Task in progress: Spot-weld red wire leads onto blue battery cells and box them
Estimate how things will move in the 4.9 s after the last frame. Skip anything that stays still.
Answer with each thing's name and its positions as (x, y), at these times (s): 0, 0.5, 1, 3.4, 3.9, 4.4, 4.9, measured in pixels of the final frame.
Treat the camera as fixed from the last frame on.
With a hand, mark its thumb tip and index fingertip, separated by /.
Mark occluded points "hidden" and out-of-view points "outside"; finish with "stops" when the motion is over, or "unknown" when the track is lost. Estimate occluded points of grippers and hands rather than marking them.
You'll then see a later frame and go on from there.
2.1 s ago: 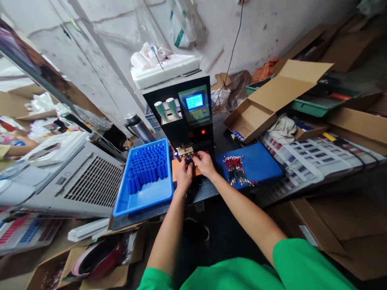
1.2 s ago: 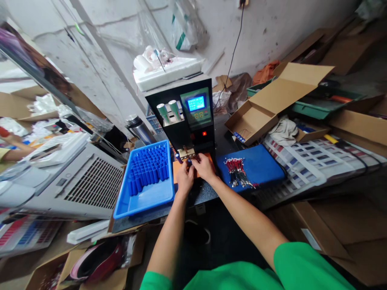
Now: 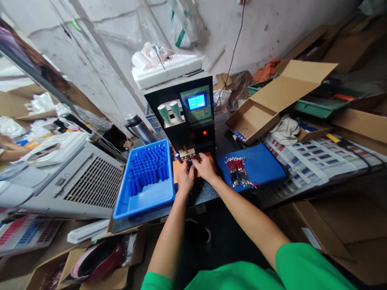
blue battery cell with wire lead: (189, 163) (190, 164) (199, 160) hidden hidden hidden hidden
right hand: (192, 158)/(193, 160) (194, 163)/(195, 163) (197, 159)/(198, 159) (234, 109)/(236, 108) unknown

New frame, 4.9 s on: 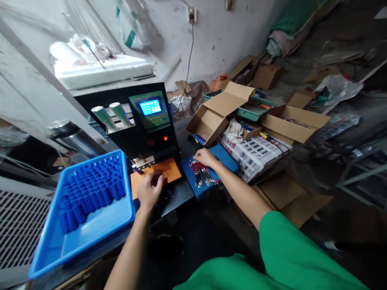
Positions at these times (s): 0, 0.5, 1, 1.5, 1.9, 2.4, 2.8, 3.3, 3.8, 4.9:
blue battery cell: (137, 170) (137, 170) (137, 170) (137, 170) (137, 170) (137, 170) (137, 175) (149, 178) stops
red and black wire lead: hidden (203, 161) (203, 151) (196, 152) (178, 175) (163, 186) (162, 183) (166, 178) (156, 171) (153, 171)
left hand: (161, 176)/(158, 175) (161, 176)/(159, 175) (161, 176)/(158, 175) (160, 178)/(159, 176) (169, 185)/(171, 183) (163, 187)/(164, 191) (142, 180)/(136, 177) (156, 176)/(156, 175) stops
right hand: (195, 156)/(196, 157) (204, 157)/(207, 162) (204, 149)/(206, 152) (201, 147)/(202, 149) (183, 167)/(185, 168) (165, 186)/(166, 183) (167, 184)/(170, 183) (170, 175)/(174, 175) (155, 169)/(158, 170) (151, 170)/(154, 172)

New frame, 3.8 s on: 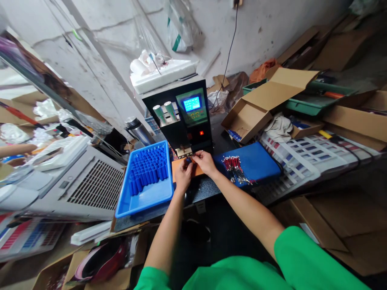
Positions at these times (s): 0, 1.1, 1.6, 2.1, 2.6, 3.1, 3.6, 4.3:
red and black wire lead: (192, 157) (189, 157) (189, 157) (189, 157) (192, 163) (193, 163) (194, 165) (194, 168)
left hand: (192, 163)/(192, 160) (192, 163)/(192, 160) (192, 163)/(192, 160) (192, 163)/(191, 160) (192, 163)/(191, 160) (192, 163)/(192, 162) (190, 163)/(188, 159) (190, 172)/(190, 172)
right hand: (191, 155)/(194, 157) (188, 156)/(190, 158) (188, 156)/(189, 157) (189, 157)/(189, 157) (193, 162)/(198, 166) (194, 163)/(197, 165) (195, 161)/(199, 165) (196, 160)/(200, 164)

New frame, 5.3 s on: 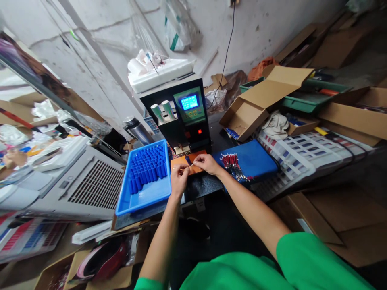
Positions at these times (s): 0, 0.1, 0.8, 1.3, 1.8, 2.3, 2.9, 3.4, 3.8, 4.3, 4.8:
blue battery cell: (189, 160) (189, 160) (185, 160) (187, 159) (187, 159) (186, 159) (186, 160) (186, 159) (187, 160) (195, 152) hidden
red and black wire lead: (192, 165) (191, 164) (193, 159) (193, 158) (190, 156) (189, 156) (189, 156) (189, 155) (193, 156) hidden hidden
left hand: (189, 167)/(189, 167) (190, 168)/(190, 164) (190, 161)/(189, 165) (191, 161)/(191, 160) (190, 161)/(190, 158) (190, 161)/(190, 158) (190, 161)/(190, 158) (190, 161)/(190, 159) (192, 162)/(192, 160) (192, 162)/(189, 156) (191, 161)/(188, 159)
right hand: (193, 162)/(195, 163) (194, 161)/(195, 162) (195, 155)/(197, 158) (195, 155)/(197, 157) (189, 154)/(191, 157) (188, 155)/(189, 157) (188, 156)/(190, 158) (188, 156)/(189, 157) (194, 156)/(195, 154) (193, 152)/(193, 150) (225, 122)/(224, 121)

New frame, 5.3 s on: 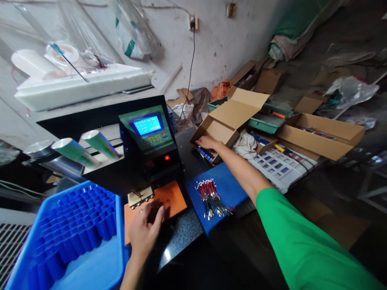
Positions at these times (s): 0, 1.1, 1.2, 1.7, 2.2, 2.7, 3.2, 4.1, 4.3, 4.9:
open cardboard box with hinged lid: (219, 130) (218, 128) (218, 129) (211, 132) (208, 134) (206, 132) (206, 138) stops
left hand: (162, 208)/(158, 203) (162, 207)/(158, 203) (162, 207)/(158, 203) (162, 207)/(158, 202) (163, 207)/(159, 201) (162, 207)/(159, 201) (163, 205)/(158, 199) (201, 170)/(204, 162) (202, 169)/(206, 162) (203, 168)/(205, 157)
right hand: (195, 141)/(199, 145) (194, 139)/(198, 140) (197, 137)/(199, 137) (197, 148)/(195, 151) (222, 153)/(221, 147) (212, 147)/(220, 142) (223, 150)/(225, 143) (226, 156)/(225, 146) stops

